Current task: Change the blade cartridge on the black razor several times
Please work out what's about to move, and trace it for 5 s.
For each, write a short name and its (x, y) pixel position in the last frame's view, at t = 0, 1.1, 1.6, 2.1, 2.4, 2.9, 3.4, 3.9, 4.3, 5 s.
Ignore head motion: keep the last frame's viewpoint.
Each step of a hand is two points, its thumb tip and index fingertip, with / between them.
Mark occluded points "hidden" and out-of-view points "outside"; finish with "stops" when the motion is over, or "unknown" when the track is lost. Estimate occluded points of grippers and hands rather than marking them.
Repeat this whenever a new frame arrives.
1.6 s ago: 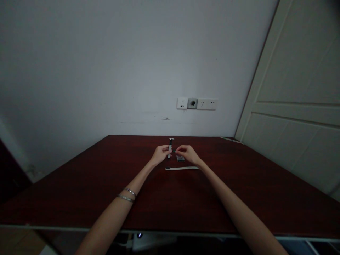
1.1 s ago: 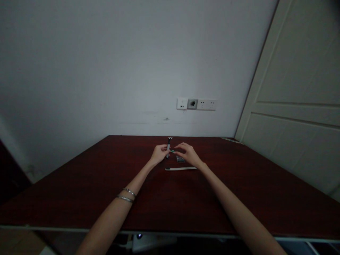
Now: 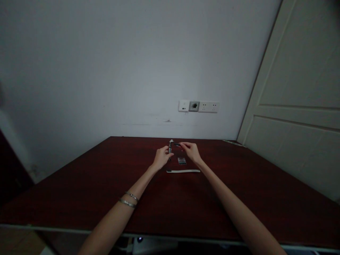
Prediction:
black and silver razor handle: (170, 150) (174, 152) (173, 151) (172, 151) (173, 150) (170, 149) (168, 149) (173, 157) (173, 159) (174, 165)
razor blade cartridge: (178, 145) (176, 143) (175, 143) (174, 144) (174, 143) (173, 141) (166, 139) (170, 149) (171, 153) (169, 154)
left hand: (173, 154)/(172, 151) (177, 158)/(173, 155) (176, 156)/(172, 155) (175, 155)/(171, 154) (174, 155)/(171, 154) (172, 152)/(171, 149) (170, 150)/(171, 150) (163, 160)/(162, 158) (162, 164)/(161, 161) (160, 163)/(162, 163)
right hand: (180, 143)/(178, 144) (178, 141)/(176, 143) (177, 142)/(175, 145) (177, 143)/(175, 146) (178, 143)/(175, 145) (180, 141)/(177, 141) (169, 157)/(172, 160) (171, 163)/(174, 163) (171, 165)/(173, 164) (171, 159)/(177, 162)

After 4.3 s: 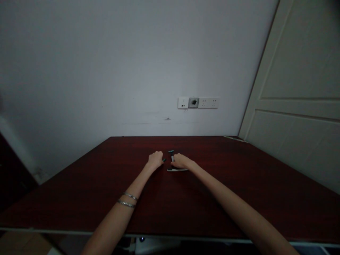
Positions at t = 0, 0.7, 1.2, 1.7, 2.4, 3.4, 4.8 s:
razor blade cartridge: (164, 161) (164, 160) (165, 157) (176, 156) (181, 156) (182, 158) hidden
left hand: (163, 163)/(162, 160) (161, 162)/(162, 162) (163, 159)/(164, 159) (172, 158)/(173, 158) (180, 163)/(180, 150) (182, 163)/(181, 150) (158, 147)/(161, 146)
right hand: (171, 164)/(174, 163) (172, 157)/(178, 161) (177, 153)/(178, 156) (176, 156)/(176, 159) (184, 155)/(183, 156) (184, 158)/(184, 159) (171, 160)/(171, 157)

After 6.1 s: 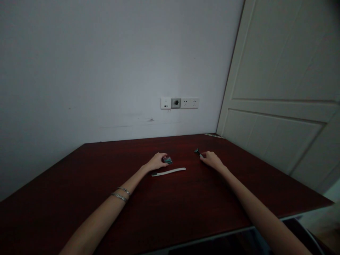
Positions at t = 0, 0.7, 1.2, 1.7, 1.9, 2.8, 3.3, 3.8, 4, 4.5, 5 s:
clear plastic cartridge case: (167, 160) (184, 159) (205, 150) (211, 157) stops
white toothbrush: (169, 171) (169, 171) (169, 171) (169, 171) (170, 171) (178, 160) (209, 149) (219, 156) stops
left hand: (168, 164)/(168, 156) (184, 166)/(185, 151) (177, 164)/(177, 160) (170, 174)/(171, 172) (170, 174)/(171, 173) (175, 159)/(175, 159) (168, 146)/(169, 145) (146, 149)/(148, 148) (142, 150)/(144, 149) (140, 152)/(142, 152) (141, 157)/(144, 155)
right hand: (201, 157)/(201, 154) (188, 167)/(185, 158) (208, 155)/(204, 148) (216, 160)/(211, 154) (216, 161)/(211, 154) (180, 162)/(182, 162) (210, 154)/(213, 156) (220, 158)/(223, 160) (221, 158)/(223, 159) (216, 149)/(217, 150) (173, 157)/(172, 152)

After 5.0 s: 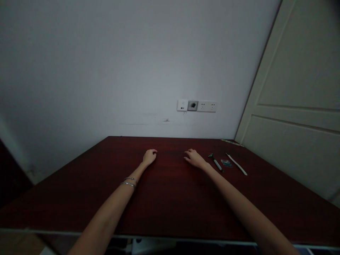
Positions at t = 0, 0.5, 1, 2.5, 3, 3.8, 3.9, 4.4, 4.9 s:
black and silver razor handle: (217, 164) (217, 164) (217, 164) (217, 164) (216, 162) (192, 145) (189, 147) (178, 146) (167, 162)
razor blade cartridge: (211, 155) (211, 155) (211, 155) (211, 155) (211, 155) (187, 134) (183, 134) (173, 135) (167, 151)
left hand: (155, 154)/(157, 152) (155, 154)/(157, 152) (155, 156)/(159, 154) (154, 156)/(158, 154) (155, 156)/(158, 154) (185, 146)/(184, 149) (187, 146)/(186, 150) (179, 144)/(178, 150) (168, 160)/(166, 160)

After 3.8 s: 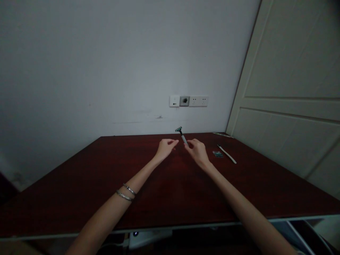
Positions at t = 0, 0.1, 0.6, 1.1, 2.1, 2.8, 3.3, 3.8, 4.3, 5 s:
black and silver razor handle: (184, 139) (181, 140) (170, 141) (161, 158) stops
razor blade cartridge: (178, 129) (174, 128) (165, 130) (161, 147) (162, 150) stops
white toothbrush: (227, 154) (227, 154) (227, 154) (227, 154) (227, 154) (226, 153) (201, 150) (174, 158) (169, 161) (172, 160)
left hand: (177, 141)/(177, 144) (179, 140)/(179, 144) (172, 139)/(171, 145) (163, 156)/(160, 156) (165, 152)/(161, 155) (159, 149)/(158, 155) (161, 150)/(159, 155) (162, 155)/(160, 158) (162, 153)/(160, 158) (168, 151)/(166, 153)
right hand: (186, 144)/(186, 144) (182, 144)/(181, 144) (176, 146)/(176, 144) (201, 142)/(202, 147) (233, 151)/(232, 154) (226, 156)/(229, 156) (203, 154)/(204, 155) (176, 161)/(177, 158) (171, 164)/(171, 160) (207, 146)/(206, 144)

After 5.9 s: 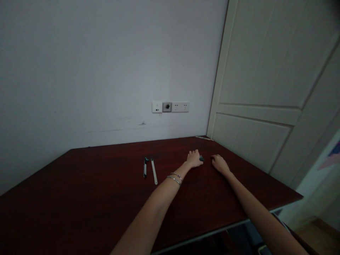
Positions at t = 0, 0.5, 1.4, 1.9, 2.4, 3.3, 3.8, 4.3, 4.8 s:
clear plastic cartridge case: (201, 158) (200, 158) (163, 164) stops
left hand: (203, 164)/(198, 152) (200, 162)/(196, 151) (162, 168)/(162, 158) (161, 170)/(162, 160) (153, 161)/(153, 159) (146, 168)/(143, 169) (145, 165)/(140, 170) (129, 163)/(124, 159) (129, 163)/(125, 159)
right hand: (214, 160)/(211, 157) (214, 159)/(211, 157) (213, 160)/(211, 157) (210, 159)/(208, 156) (170, 165)/(166, 157) (165, 170)/(162, 157) (165, 168)/(162, 156) (180, 157)/(178, 155) (180, 157)/(178, 155)

